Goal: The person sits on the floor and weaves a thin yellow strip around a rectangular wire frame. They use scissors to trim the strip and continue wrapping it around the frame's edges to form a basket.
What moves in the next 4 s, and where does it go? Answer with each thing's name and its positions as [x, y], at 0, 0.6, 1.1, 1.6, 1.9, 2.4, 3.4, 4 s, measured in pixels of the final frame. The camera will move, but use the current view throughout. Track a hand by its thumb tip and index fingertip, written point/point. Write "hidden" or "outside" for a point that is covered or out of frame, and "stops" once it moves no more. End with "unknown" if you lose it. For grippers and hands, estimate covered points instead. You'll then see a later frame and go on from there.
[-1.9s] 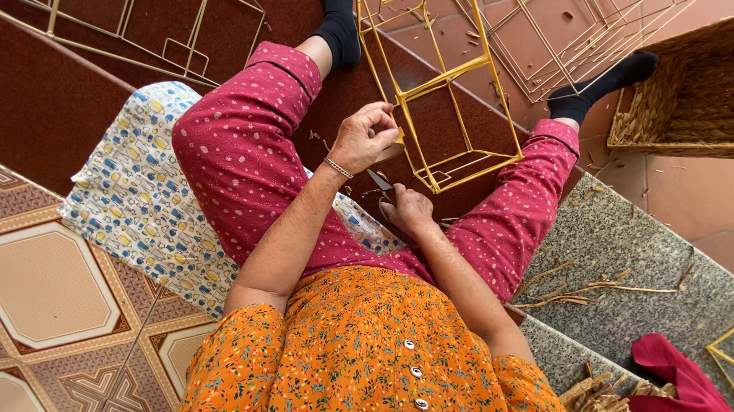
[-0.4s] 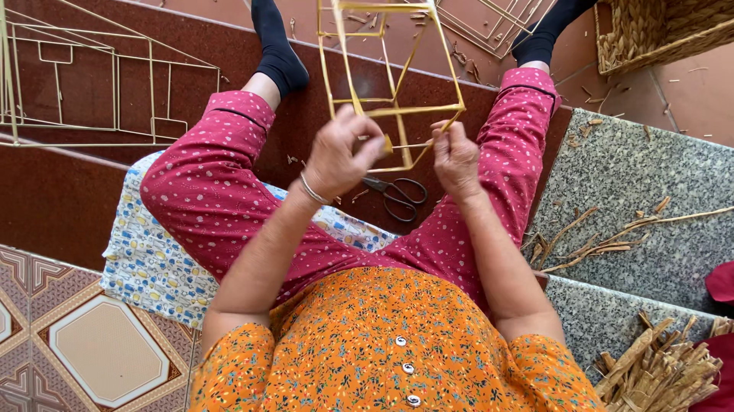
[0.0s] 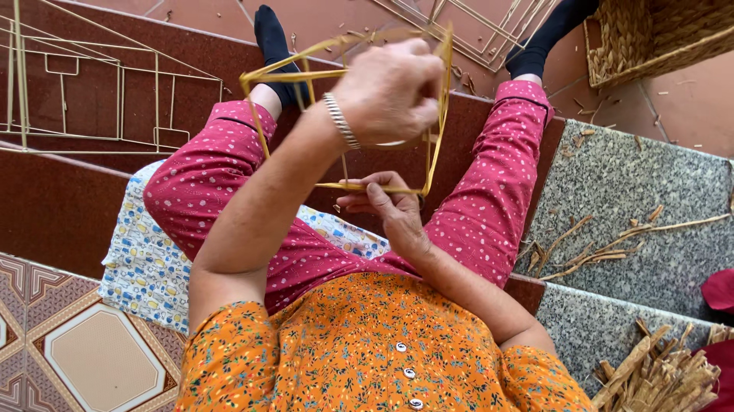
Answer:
wire frame wrapped in yellow tape: [350, 109] [396, 110] [362, 109] [362, 109] [362, 109] [374, 106] [382, 99] [364, 101]
roll of yellow tape: [396, 128] [348, 148] [338, 197] [336, 206] [346, 198] [359, 168] hidden hidden
left hand: [429, 101]/[423, 97] [330, 130]/[326, 121] [332, 196]/[336, 188] [346, 236]/[324, 186] [343, 221]/[340, 199] [369, 158]/[359, 162] [384, 143]/[371, 148] [346, 125]/[347, 124]
right hand: [375, 184]/[367, 184] [398, 173]/[377, 156] [360, 201]/[360, 186] [368, 186]/[371, 187] [387, 147]/[394, 151] [418, 92]/[421, 97] [396, 84]/[406, 86] [404, 96]/[400, 88]

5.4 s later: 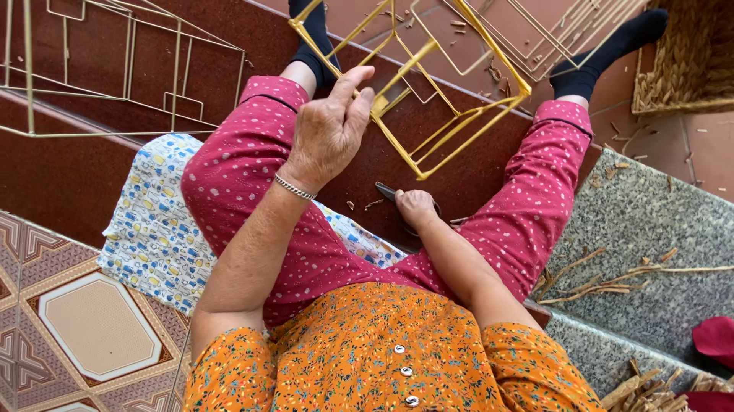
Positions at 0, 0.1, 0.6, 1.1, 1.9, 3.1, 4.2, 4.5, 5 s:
wire frame wrapped in yellow tape: [413, 74] [412, 74] [424, 60] stops
black metal scissors: [401, 203] [401, 202] [401, 203] [400, 220] [392, 131] [403, 135] [392, 166] [386, 147] [382, 143]
left hand: [366, 93]/[366, 68] [359, 106]/[356, 66] [351, 113]/[328, 70] [374, 335]/[355, 340] [377, 390]/[363, 401] [350, 115]/[342, 102] [381, 106]/[381, 98] stops
right hand: [401, 199]/[402, 197] [401, 201]/[403, 200] [392, 212]/[404, 191] [402, 236]/[405, 197] [408, 150]/[407, 111] [421, 148]/[427, 108] [426, 146]/[432, 182] [410, 128]/[443, 172] [407, 121]/[444, 159]

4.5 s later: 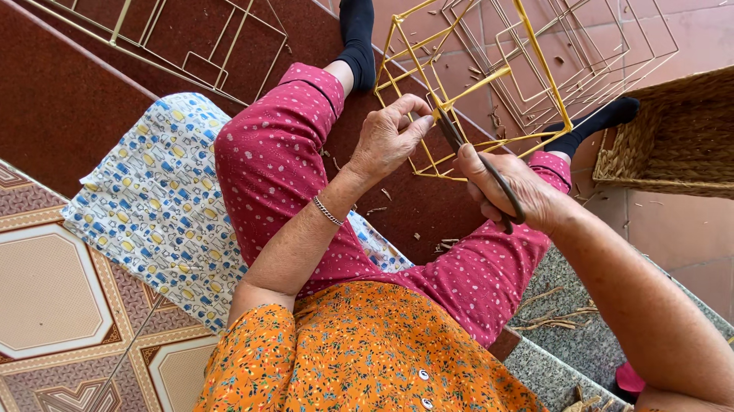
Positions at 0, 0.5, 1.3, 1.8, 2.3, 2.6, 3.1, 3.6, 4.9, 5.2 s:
wire frame wrapped in yellow tape: [470, 86] [470, 86] [470, 86] [470, 86] [470, 86] [470, 86] [492, 78] [599, 35] [689, 54] [689, 54]
roll of yellow tape: hidden hidden hidden [373, 128] [353, 117] [357, 118] [360, 123] [360, 127] [283, 75] [161, 68]
black metal scissors: [473, 162] [475, 158] [478, 154] [423, 228] [420, 198] [419, 189] stops
left hand: [430, 119]/[427, 114] [432, 121]/[429, 119] [438, 125]/[436, 123] [370, 110]/[369, 107] [339, 82]/[338, 80] [345, 82]/[344, 80] [350, 90]/[349, 89] [351, 99]/[351, 98] [232, 56]/[229, 51] [99, 47]/[103, 49]
right hand: [466, 150]/[479, 196] [465, 143]/[482, 185] [463, 130]/[463, 163] [412, 237]/[425, 232] [419, 209]/[424, 197] [468, 189]/[461, 183] [467, 166]/[465, 159] [599, 86]/[600, 87] [493, 152]/[497, 145] [473, 165]/[477, 158]

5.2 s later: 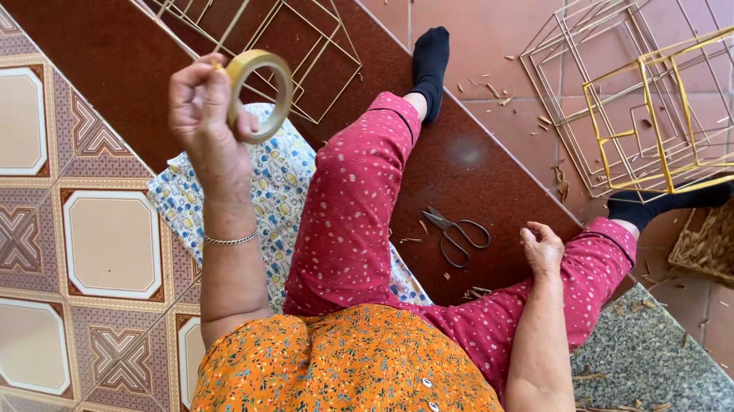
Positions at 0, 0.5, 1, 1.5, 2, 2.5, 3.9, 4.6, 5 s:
bare beige wire frame: [252, 46] [301, 44] [457, 16] [583, 192] [566, 182] [612, 157] [568, 171] [596, 157] [596, 157]
roll of yellow tape: [258, 96] [303, 16] [448, 14] [511, 169] [506, 103] [631, 75] [507, 280] hidden hidden
left hand: [218, 75]/[220, 76] outside outside [580, 127]/[577, 125] [587, 69]/[587, 62] [651, 51]/[668, 36] [509, 269]/[512, 268] [541, 287]/[547, 282] [537, 284]/[539, 277]
right hand: [520, 223]/[526, 216] [510, 232]/[515, 226] [536, 229]/[537, 221] [704, 261]/[713, 218] [635, 260]/[640, 274] [638, 246]/[599, 260] [644, 237]/[623, 230] [556, 297]/[571, 299] [551, 302]/[566, 292]

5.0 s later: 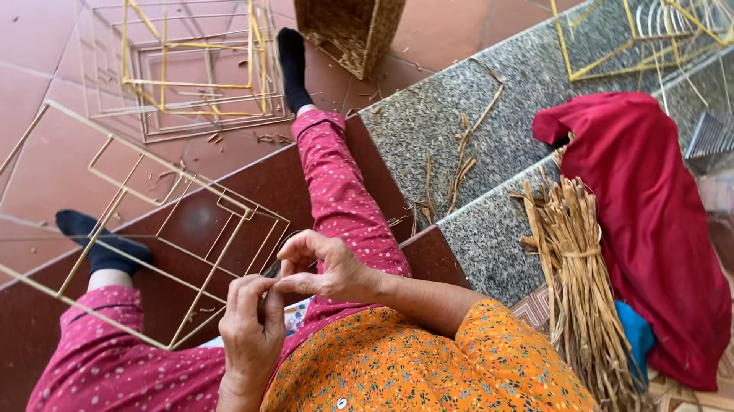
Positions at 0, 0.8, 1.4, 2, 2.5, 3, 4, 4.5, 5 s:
bare beige wire frame: [143, 223] [143, 223] [143, 223] [153, 223] [148, 230] [162, 225] [152, 235] stops
roll of yellow tape: hidden [278, 291] [251, 278] [252, 273] [249, 275] [238, 295] [179, 363] [187, 351] [195, 338]
left hand: [277, 284]/[268, 282] [290, 312]/[272, 283] [264, 291]/[255, 279] [253, 286]/[251, 272] [248, 289]/[246, 273] [250, 309]/[241, 293] [197, 339]/[167, 349] [213, 323]/[197, 334] [208, 331]/[200, 336]
right hand: [284, 289]/[282, 269] [300, 266]/[300, 265] [286, 201]/[287, 204] [287, 192]/[285, 195] [285, 197]/[275, 202] [282, 200]/[281, 202] [273, 200]/[277, 203] [255, 242]/[253, 233] [266, 220]/[264, 212]

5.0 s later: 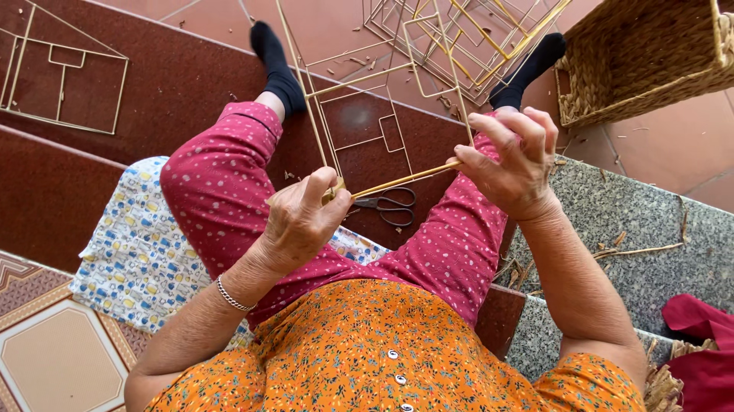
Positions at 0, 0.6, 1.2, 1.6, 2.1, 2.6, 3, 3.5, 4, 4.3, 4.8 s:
bare beige wire frame: [378, 92] [371, 93] [356, 83] [363, 79] [368, 74] [375, 70] [380, 67] [379, 79] [372, 83] [373, 79] [381, 74]
roll of yellow tape: [333, 195] hidden hidden [442, 168] [426, 185] [416, 199] [410, 169] [298, 160] [252, 166] [234, 144] [216, 141]
left hand: [342, 198]/[339, 196] [379, 214]/[369, 210] [442, 196]/[429, 183] [459, 186]/[448, 154] [416, 216]/[413, 192] [436, 250]/[426, 224] [434, 202]/[410, 183] [293, 160]/[293, 160] [267, 158]/[251, 162] [274, 145]/[238, 143] [287, 140]/[291, 132]
right hand: [452, 159]/[462, 152] [485, 138]/[476, 137] [489, 53]/[485, 45] [478, 115]/[453, 113] [465, 140]/[453, 142] [465, 138]/[455, 143] [460, 159]/[461, 153] [480, 153]/[480, 149] [490, 151]/[492, 148] [490, 151]/[493, 147] [495, 146]/[501, 137]

